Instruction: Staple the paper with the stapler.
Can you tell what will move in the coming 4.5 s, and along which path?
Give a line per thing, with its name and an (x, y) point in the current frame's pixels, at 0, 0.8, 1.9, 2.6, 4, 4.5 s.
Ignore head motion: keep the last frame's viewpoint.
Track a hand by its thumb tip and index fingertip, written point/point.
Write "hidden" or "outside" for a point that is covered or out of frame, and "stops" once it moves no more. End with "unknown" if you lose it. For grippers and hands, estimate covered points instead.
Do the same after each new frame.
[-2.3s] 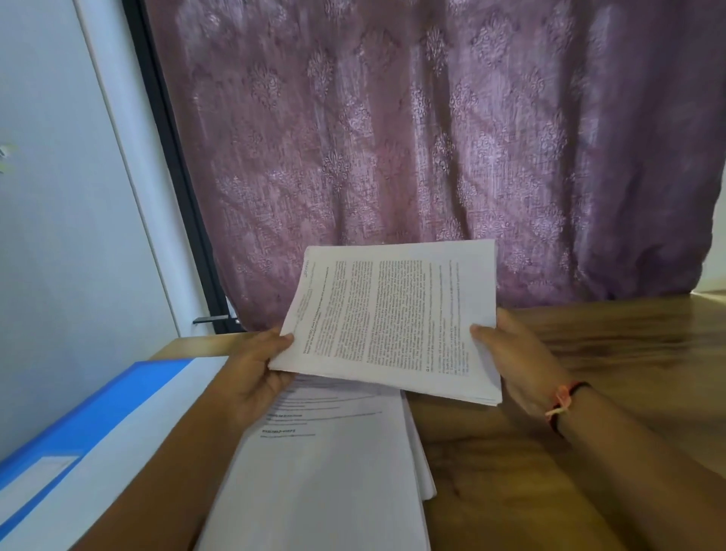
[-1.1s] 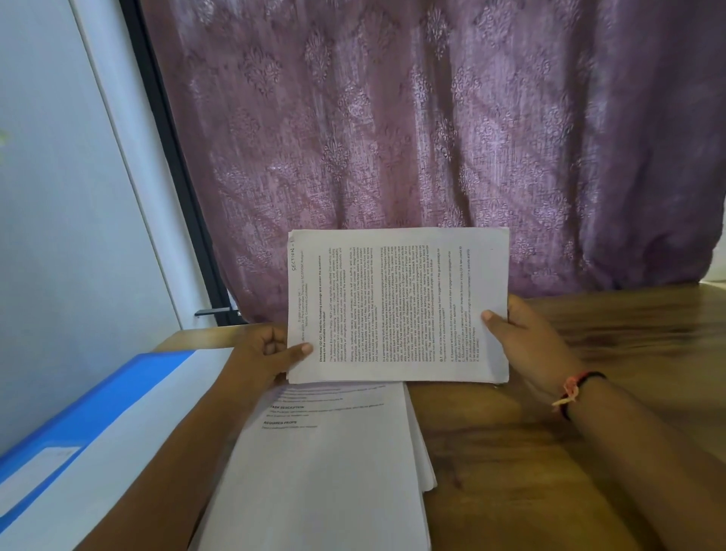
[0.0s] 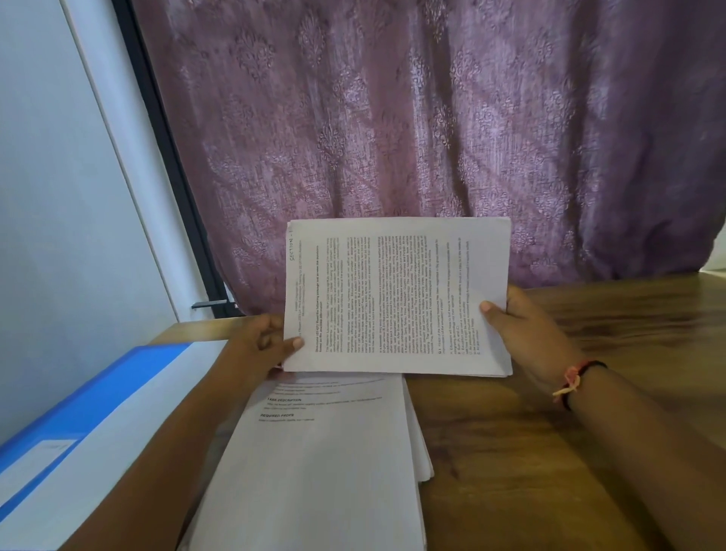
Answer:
printed paper packet: (397, 295) (381, 272) (315, 276) (311, 281) (273, 284) (275, 288)
left hand: (307, 341)/(297, 333) (335, 333)/(344, 327) (367, 347)/(374, 341) (365, 341)/(376, 341) (382, 353)/(386, 370) (383, 356)/(389, 369)
right hand: (481, 301)/(469, 287) (465, 300)/(452, 276) (415, 322)/(397, 320) (412, 331)/(395, 339) (403, 347)/(400, 370) (403, 348)/(399, 370)

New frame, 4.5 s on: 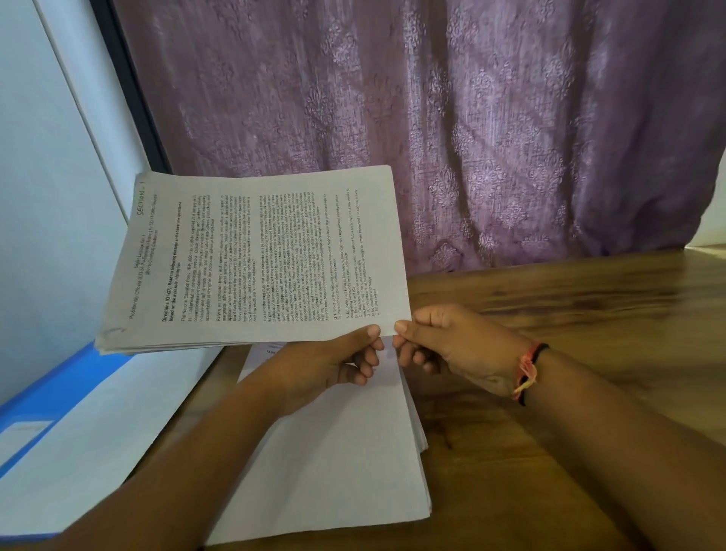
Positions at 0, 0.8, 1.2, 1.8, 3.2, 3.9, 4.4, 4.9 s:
printed paper packet: (261, 259) (231, 264) (232, 266) (230, 266) (244, 256) (241, 258) (278, 254) (362, 247)
small yellow and metal stapler: hidden (458, 334) (449, 328) (402, 341) (410, 335) (446, 324) (454, 336) (454, 336)
left hand: (376, 330)/(382, 343) (359, 318)/(364, 328) (361, 320)/(366, 330) (359, 313)/(365, 325) (361, 321)/(366, 337) (360, 320)/(363, 335) (370, 336)/(375, 348) (338, 305)/(341, 270)
right hand: (397, 321)/(392, 344) (430, 310)/(452, 311) (431, 333)/(456, 334) (384, 340)/(381, 330) (394, 318)/(387, 328) (433, 335)/(443, 325) (426, 275)/(429, 285) (412, 304)/(417, 277)

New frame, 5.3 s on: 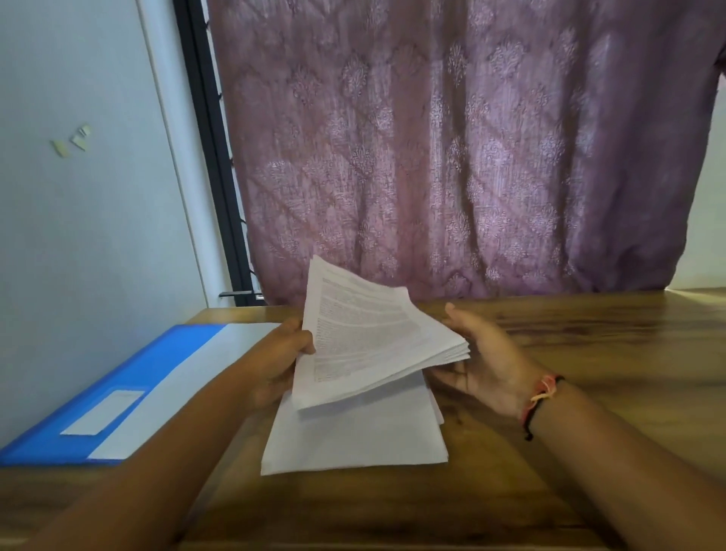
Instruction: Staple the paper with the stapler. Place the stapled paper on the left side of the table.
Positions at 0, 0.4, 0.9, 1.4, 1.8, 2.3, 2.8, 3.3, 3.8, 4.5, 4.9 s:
printed paper packet: (365, 339) (358, 394) (358, 403) (362, 401) (362, 401) (362, 401) (362, 401) (362, 401) (362, 402) (449, 403) (585, 399)
loose pile of white papers: (357, 426) (357, 426) (357, 426) (357, 426) (357, 426) (357, 426) (357, 426) (357, 426) (353, 313) (418, 316) (504, 312)
small yellow and metal stapler: (464, 344) (464, 344) (464, 344) (464, 344) (463, 343) (345, 296) (278, 307) (280, 314) stops
left hand: (322, 342)/(328, 318) (305, 373)/(312, 365) (308, 387)/(300, 379) (332, 358)/(312, 330) (337, 352)/(321, 318) (302, 332)/(284, 308) (269, 330)/(251, 313) (278, 322)/(264, 310) (318, 342)/(312, 329) (384, 361)/(382, 362) (488, 361)/(487, 354)
right hand: (443, 310)/(425, 322) (412, 375)/(407, 374) (414, 392)/(428, 402) (445, 347)/(463, 353) (465, 347)/(466, 342) (358, 307)/(351, 302) (295, 308)/(284, 306) (303, 295)/(302, 294) (390, 328)/(398, 327) (482, 358)/(496, 358) (588, 350)/(601, 338)

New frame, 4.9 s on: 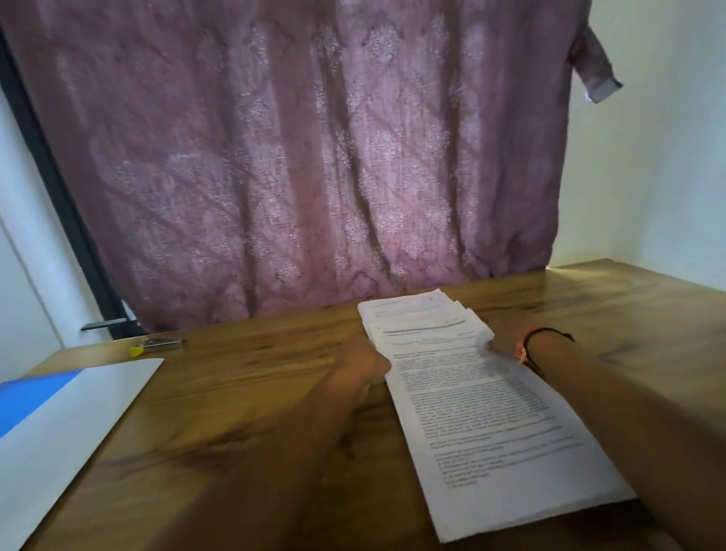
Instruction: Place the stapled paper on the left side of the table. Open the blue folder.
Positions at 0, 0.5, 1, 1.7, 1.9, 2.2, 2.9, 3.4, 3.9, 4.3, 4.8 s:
printed paper packet: (474, 400) (538, 379) (532, 381) (532, 369) stops
loose pile of white papers: (408, 309) (464, 292) (445, 301) (460, 294) stops
blue folder with white flap: (34, 432) (34, 432) (34, 432) outside outside (160, 446) (303, 412) stops
left hand: (387, 370)/(387, 362) (454, 351)/(448, 335) (420, 346)/(409, 317) (115, 416)/(67, 422) (139, 411)/(117, 421) (215, 406)/(219, 391) (264, 386)/(284, 384) (283, 388)/(289, 386) (277, 385)/(287, 385) (283, 389)/(288, 388) (334, 404)/(327, 377)
right hand: (479, 344)/(491, 329) (552, 326)/(564, 327) (462, 305)/(481, 294) (143, 425)/(156, 393) (157, 405)/(162, 387) (233, 378)/(248, 378) (328, 370)/(335, 364) (279, 404)/(308, 392) (295, 362)/(298, 363) (291, 370)/(305, 364) (348, 312)/(335, 304)

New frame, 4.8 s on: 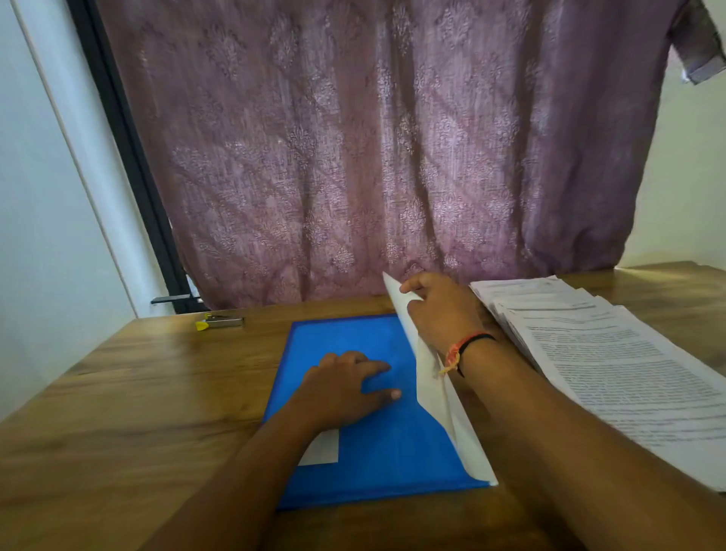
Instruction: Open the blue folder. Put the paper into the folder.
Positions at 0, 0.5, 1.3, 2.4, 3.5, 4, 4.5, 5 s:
printed paper packet: (613, 366) (613, 366) (613, 366) (613, 366) (613, 366) (614, 386) (576, 313) (446, 274)
blue folder with white flap: (365, 400) (337, 382) (313, 395) (300, 386) stops
left hand: (397, 391)/(386, 364) (389, 381)/(352, 366) (394, 386)/(347, 351) (516, 344)/(505, 321) (542, 364)/(521, 336) (548, 363)/(527, 329) (497, 308)/(493, 296) (392, 290)/(392, 277)
right hand: (415, 301)/(402, 292) (462, 353)/(479, 327) (388, 378)/(394, 345) (526, 310)/(524, 314) (539, 323)/(551, 310) (533, 319)/(541, 310) (481, 253)/(494, 241) (466, 244)/(483, 201)

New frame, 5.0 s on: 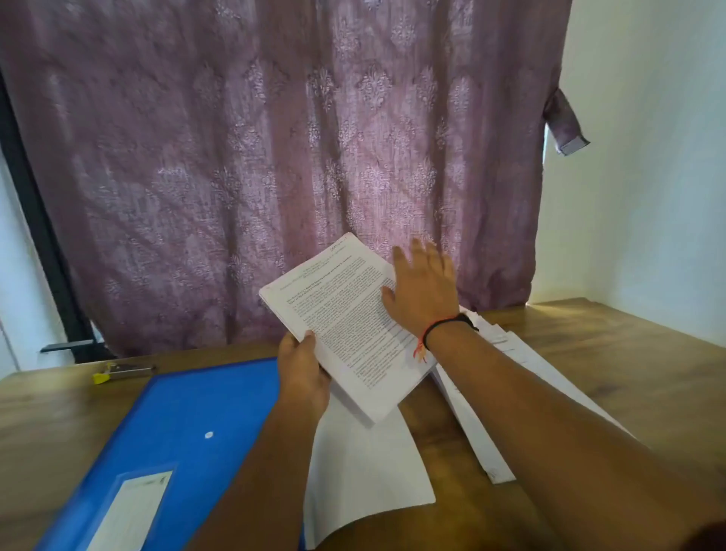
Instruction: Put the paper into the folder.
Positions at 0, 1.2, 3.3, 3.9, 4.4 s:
printed paper packet: (357, 322) (336, 402) (353, 430) (341, 408) (329, 413)
blue folder with white flap: (210, 443) (194, 464) (175, 460) stops
left hand: (315, 333)/(316, 320) (286, 434)/(271, 382) (253, 377)/(251, 390) (261, 388)/(262, 397) (257, 389)/(260, 392)
right hand: (386, 287)/(401, 248) (379, 384)/(378, 370) (392, 407)/(380, 396) (370, 387)/(370, 377) (352, 400)/(345, 388)

